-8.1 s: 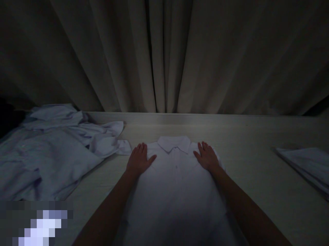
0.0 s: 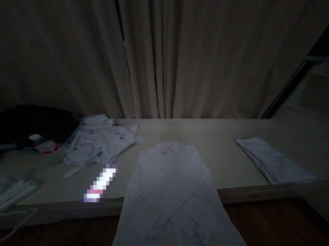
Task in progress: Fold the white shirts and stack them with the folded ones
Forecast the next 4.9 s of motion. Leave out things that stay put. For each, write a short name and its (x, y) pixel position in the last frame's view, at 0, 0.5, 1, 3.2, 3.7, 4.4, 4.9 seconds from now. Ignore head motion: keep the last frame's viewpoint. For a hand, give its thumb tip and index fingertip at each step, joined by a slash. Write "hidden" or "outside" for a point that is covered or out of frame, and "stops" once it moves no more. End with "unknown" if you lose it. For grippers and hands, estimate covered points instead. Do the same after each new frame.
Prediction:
white collared shirt: hidden hidden (170, 166) (171, 163) (169, 165) (173, 184) (170, 175)

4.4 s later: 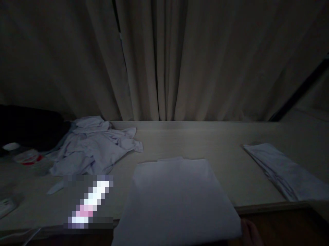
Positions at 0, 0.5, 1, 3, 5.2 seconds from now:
white collared shirt: (176, 201) (173, 194) (172, 190) (175, 198) (172, 178)
right hand: (242, 222)/(240, 223) (197, 165)/(195, 161) (190, 161)/(190, 163) (175, 175)/(178, 164) (219, 185)/(217, 186)

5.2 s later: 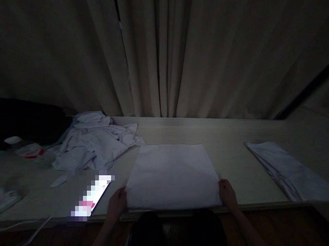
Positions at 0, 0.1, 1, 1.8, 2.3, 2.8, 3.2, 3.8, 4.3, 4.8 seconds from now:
right hand: (220, 183)/(219, 184) (219, 181)/(218, 182) (215, 174)/(215, 181) (200, 176)/(201, 167) (197, 173)/(199, 164) (188, 161)/(191, 153) (178, 157)/(181, 150) (179, 146)/(178, 145) (180, 143)/(180, 145) (179, 142)/(180, 142)

